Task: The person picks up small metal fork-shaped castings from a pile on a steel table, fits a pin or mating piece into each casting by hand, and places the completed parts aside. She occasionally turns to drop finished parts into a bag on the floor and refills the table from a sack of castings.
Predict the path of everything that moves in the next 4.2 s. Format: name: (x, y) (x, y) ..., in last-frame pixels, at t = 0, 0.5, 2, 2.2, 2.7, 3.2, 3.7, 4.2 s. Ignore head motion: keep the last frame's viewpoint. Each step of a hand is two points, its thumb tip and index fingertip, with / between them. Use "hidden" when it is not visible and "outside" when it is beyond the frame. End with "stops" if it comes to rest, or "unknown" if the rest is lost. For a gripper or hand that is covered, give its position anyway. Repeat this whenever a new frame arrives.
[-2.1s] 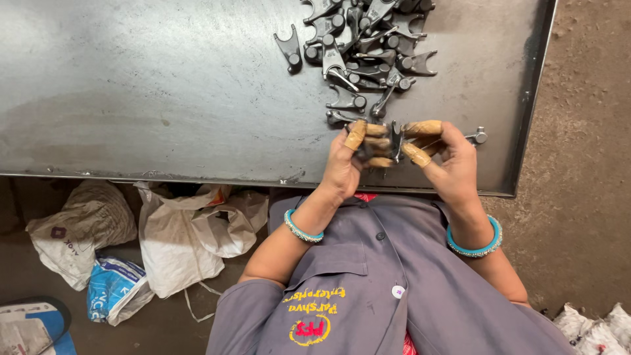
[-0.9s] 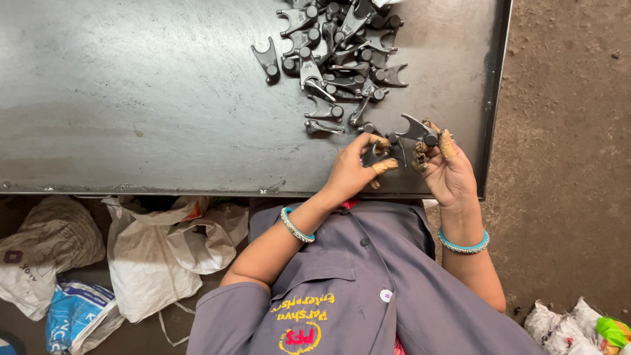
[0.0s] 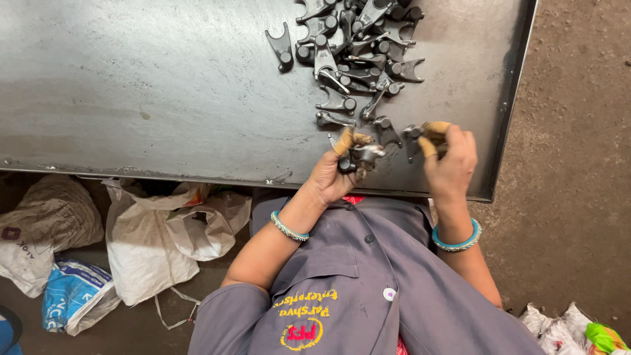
dark metal fork casting: (367, 154) (353, 164) (363, 158) (324, 162) (158, 217) (166, 193) (346, 160) (355, 171)
dark metal fork casting: (412, 140) (420, 133) (396, 147) (356, 143) (124, 189) hidden hidden hidden
dark metal fork casting: (385, 131) (385, 131) (385, 131) (385, 131) (371, 142) (377, 145) (374, 161) (383, 153)
left hand: (346, 132)/(366, 140) (365, 146)/(379, 151) (387, 152)/(386, 157) (345, 149)/(346, 155) (139, 203)/(141, 201) (142, 183)/(154, 176) (365, 147)/(367, 146) (372, 153)/(378, 153)
right hand: (419, 139)/(431, 130) (406, 137)/(423, 122) (415, 144)/(415, 138) (406, 144)/(423, 124) (412, 124)/(419, 109) (416, 125)/(425, 112) (419, 146)/(415, 122) (411, 148)/(408, 124)

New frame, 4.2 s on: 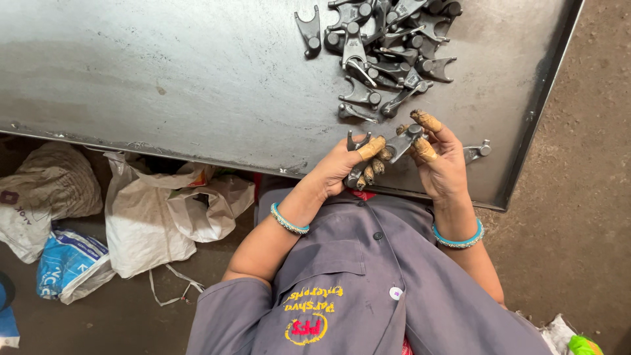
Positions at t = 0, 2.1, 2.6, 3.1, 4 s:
dark metal fork casting: (357, 163) (151, 245) (180, 214) (246, 155) (351, 172)
dark metal fork casting: (402, 143) (131, 227) hidden hidden hidden
dark metal fork casting: (398, 101) hidden (409, 126) (403, 134) (365, 167)
left hand: (377, 145)/(384, 146) (143, 233)/(140, 229) (150, 203)/(153, 198) (246, 126)/(262, 125) (361, 140)/(390, 154)

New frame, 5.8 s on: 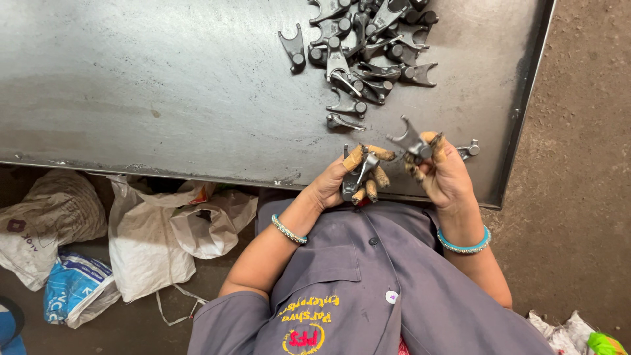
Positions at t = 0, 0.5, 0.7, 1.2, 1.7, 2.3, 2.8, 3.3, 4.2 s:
dark metal fork casting: (351, 177) (352, 180) (352, 181) (353, 182) (353, 179) (431, 8) hidden hidden hidden
dark metal fork casting: (363, 170) (362, 173) (362, 174) (362, 174) (365, 170) (443, 3) hidden hidden hidden
dark metal fork casting: (412, 141) (369, 182) (369, 183) (368, 184) (370, 181) (441, 16) hidden hidden hidden
dark metal fork casting: (419, 74) (414, 71) (415, 101) (419, 131) (392, 162) outside hidden hidden hidden
dark metal fork casting: (294, 48) (294, 48) (294, 48) (294, 48) (294, 48) (294, 48) (305, 67) (313, 83) (349, 117)
dark metal fork casting: (347, 105) (347, 105) (347, 105) (347, 105) (347, 105) (347, 105) (347, 105) (347, 105) (380, 138)
dark metal fork casting: (344, 122) (344, 122) (344, 122) (344, 122) (344, 122) (344, 122) (344, 122) (344, 122) (381, 151)
shiny metal fork casting: (336, 60) (336, 60) (336, 60) (336, 60) (336, 60) (336, 60) (336, 60) (341, 68) (413, 132)
dark metal fork casting: hidden hidden hidden hidden hidden hidden hidden (378, 78) (405, 100)
left hand: (359, 146)/(389, 154) (360, 156)/(385, 156) (362, 158)/(387, 160) (362, 159)/(385, 161) (363, 162)/(386, 151) outside (363, 19)/outside (327, 127)/(313, 54) (372, 164)/(353, 100)
right hand: (438, 144)/(419, 143) (406, 92)/(414, 59) (400, 112)/(418, 91) (435, 127)/(440, 113) (404, 157)/(406, 147) (460, 136)/(499, 108) (423, 130)/(444, 103) (376, 110)/(382, 88) (409, 147)/(431, 134)

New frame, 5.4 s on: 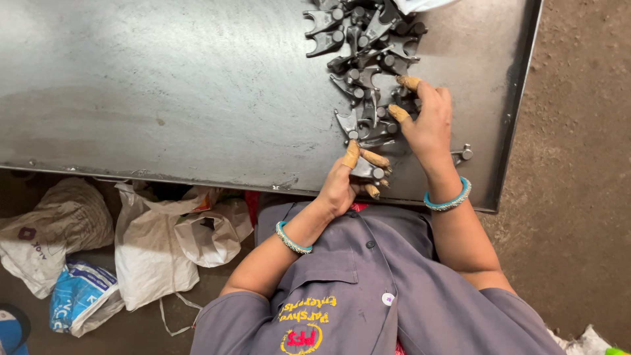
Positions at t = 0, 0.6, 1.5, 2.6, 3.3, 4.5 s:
shiny metal fork casting: (366, 170) (370, 181) (361, 173) (367, 179) (366, 179) (363, 182)
dark metal fork casting: (405, 101) (421, 142) (411, 152) (376, 174) (374, 176) (371, 187)
dark metal fork casting: (380, 112) (380, 112) (380, 112) (388, 117) (435, 140) (419, 150)
left hand: (350, 144)/(382, 163) (361, 158)/(384, 174) (379, 183)/(384, 174) (360, 155)/(385, 166) (359, 156)/(384, 166) (378, 176)/(379, 174)
right hand: (395, 108)/(406, 85) (436, 139)/(436, 118) (428, 152)/(423, 127) (390, 129)/(395, 108) (454, 134)/(448, 115) (436, 150)/(431, 124)

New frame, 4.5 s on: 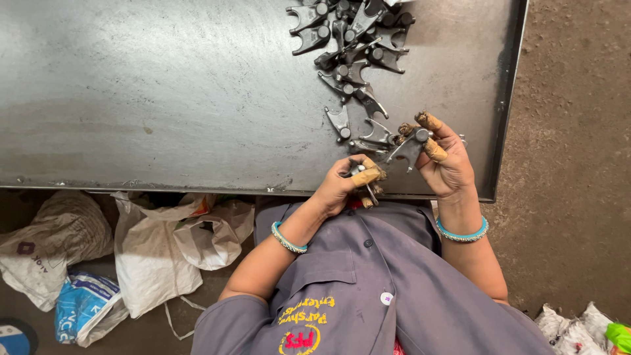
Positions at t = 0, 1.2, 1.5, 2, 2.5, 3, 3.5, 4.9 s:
dark metal fork casting: (370, 147) (384, 131) (375, 133) (366, 137) (348, 146) (161, 202) hidden hidden
shiny metal fork casting: (357, 179) (331, 159) (339, 158) (334, 160) (327, 165) (175, 228) (182, 274) (336, 165)
dark metal fork casting: (366, 183) (342, 161) (349, 164) (341, 170) (336, 170) (185, 223) hidden (344, 166)
left hand: (372, 172)/(373, 169) (337, 151)/(346, 138) (349, 147)/(351, 144) (347, 151)/(346, 141) (335, 149)/(336, 145) (164, 225)/(154, 220) (164, 274)/(166, 269) (317, 150)/(336, 140)
right hand: (428, 143)/(422, 117) (392, 150)/(406, 124) (375, 151)/(394, 127) (374, 155)/(390, 133) (371, 160)/(375, 130) (398, 118)/(399, 105) (415, 113)/(424, 99) (377, 163)/(395, 148)

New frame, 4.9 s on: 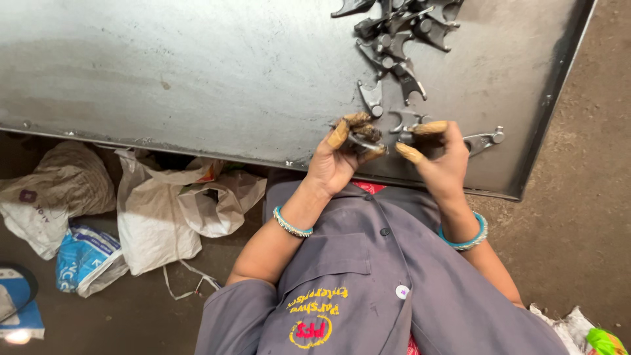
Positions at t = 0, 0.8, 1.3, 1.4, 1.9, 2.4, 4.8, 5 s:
dark metal fork casting: (409, 121) (409, 121) (413, 121) (420, 123) (421, 136) (375, 160) hidden hidden
shiny metal fork casting: (358, 143) (368, 166) (366, 168) (364, 168) (367, 170) (367, 177) hidden hidden
dark metal fork casting: (366, 144) (377, 159) (375, 161) (375, 161) (376, 158) (373, 168) hidden hidden
dark metal fork casting: (409, 83) (409, 83) (409, 83) (409, 83) (409, 83) (418, 104) hidden hidden
left hand: (341, 124)/(361, 117) (357, 130)/(388, 133) (353, 136)/(377, 136) (353, 135)/(377, 136) (356, 134)/(391, 128) (354, 143)/(377, 137) outside outside
right hand: (400, 145)/(421, 132) (420, 132)/(431, 121) (410, 135)/(434, 117) (417, 135)/(441, 114) (444, 125)/(431, 126) (432, 105)/(437, 93) outside (474, 18)/outside

